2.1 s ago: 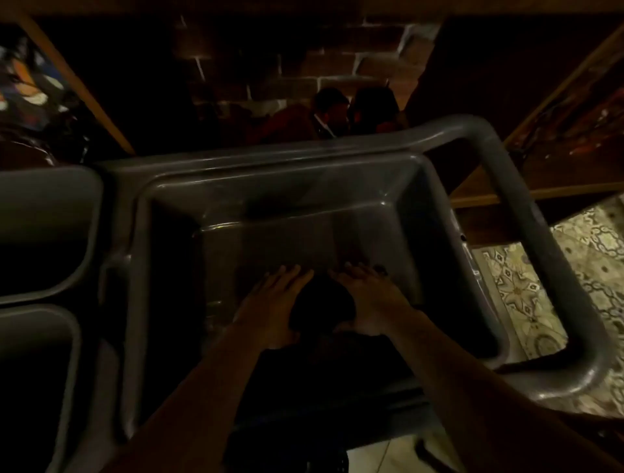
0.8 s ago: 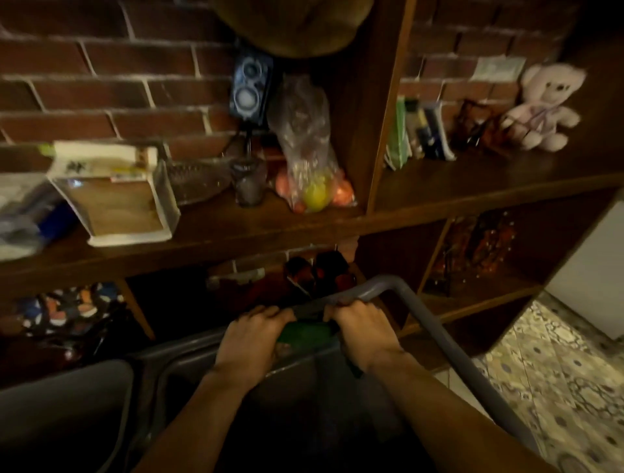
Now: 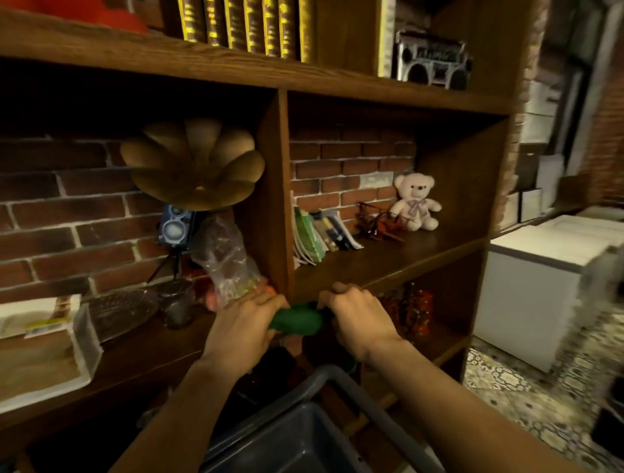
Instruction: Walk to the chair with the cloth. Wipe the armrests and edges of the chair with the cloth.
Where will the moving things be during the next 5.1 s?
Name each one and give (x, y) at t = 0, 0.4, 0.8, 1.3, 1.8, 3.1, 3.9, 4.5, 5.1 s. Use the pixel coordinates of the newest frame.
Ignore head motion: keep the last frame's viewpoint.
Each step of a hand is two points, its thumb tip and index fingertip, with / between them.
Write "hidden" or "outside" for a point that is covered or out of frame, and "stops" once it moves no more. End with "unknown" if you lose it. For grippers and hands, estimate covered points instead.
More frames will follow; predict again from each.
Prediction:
green cloth: (300, 320) (474, 296) outside outside outside outside outside outside outside
left hand: (273, 331)/(289, 306) (444, 306)/(464, 285) outside outside outside outside outside outside outside
right hand: (341, 318)/(320, 303) (517, 300)/(491, 281) outside outside outside outside outside outside outside

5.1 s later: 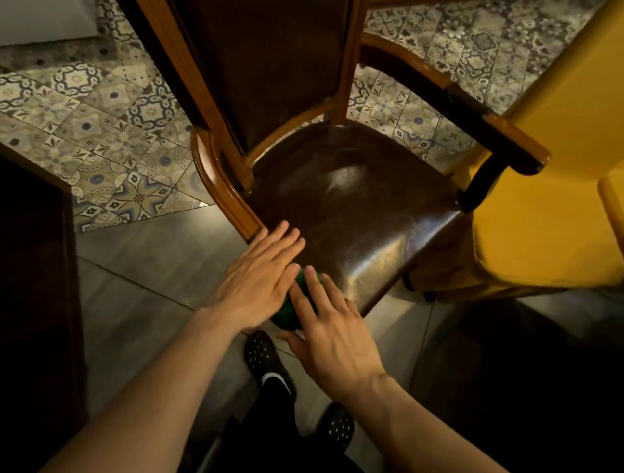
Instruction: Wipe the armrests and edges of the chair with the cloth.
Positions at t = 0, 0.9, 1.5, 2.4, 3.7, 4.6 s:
green cloth: (292, 306) (313, 331) (376, 406) outside (463, 47) (428, 72)
left hand: (296, 260)/(305, 236) (296, 260)/(301, 232) (315, 256)/(315, 225) unknown
right hand: (282, 327)/(292, 274) (334, 365)/(325, 316) (389, 401)/(391, 387) unknown

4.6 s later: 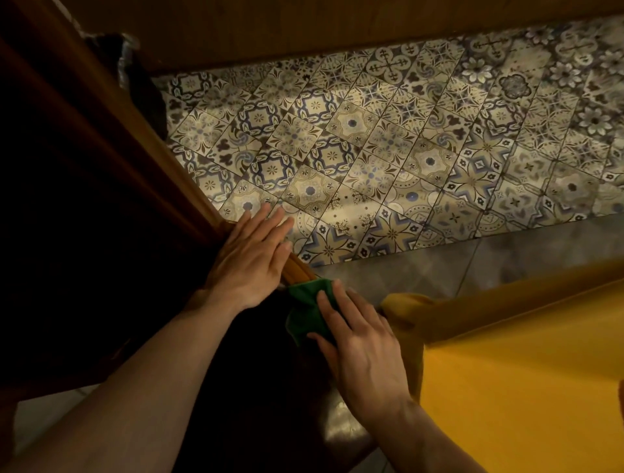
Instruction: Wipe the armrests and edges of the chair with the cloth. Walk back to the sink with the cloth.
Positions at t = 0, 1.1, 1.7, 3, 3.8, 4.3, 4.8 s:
green cloth: (308, 310) (372, 273) (403, 408) outside hidden hidden hidden
left hand: (288, 239)/(291, 213) (286, 226)/(298, 208) (385, 392)/(407, 344) (466, 432)/(476, 355) unknown
right hand: (313, 337)/(323, 295) (378, 290)/(391, 259) (400, 447)/(406, 396) outside unknown

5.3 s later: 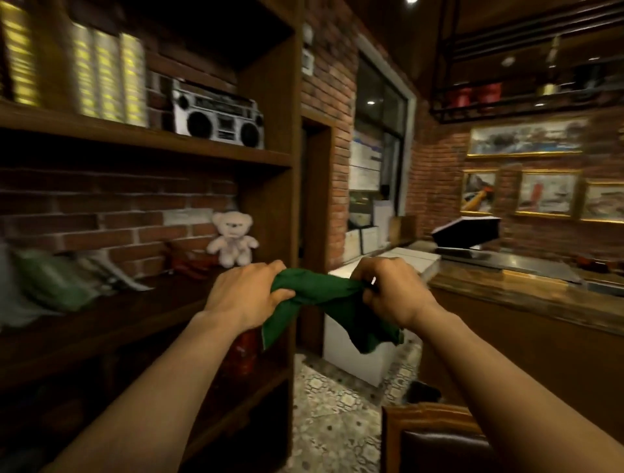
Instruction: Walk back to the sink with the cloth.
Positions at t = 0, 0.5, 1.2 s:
green cloth: (327, 300) (64, 341) outside
left hand: (295, 288)/(287, 272) outside outside
right hand: (366, 293)/(350, 284) (133, 306)/(109, 294) outside

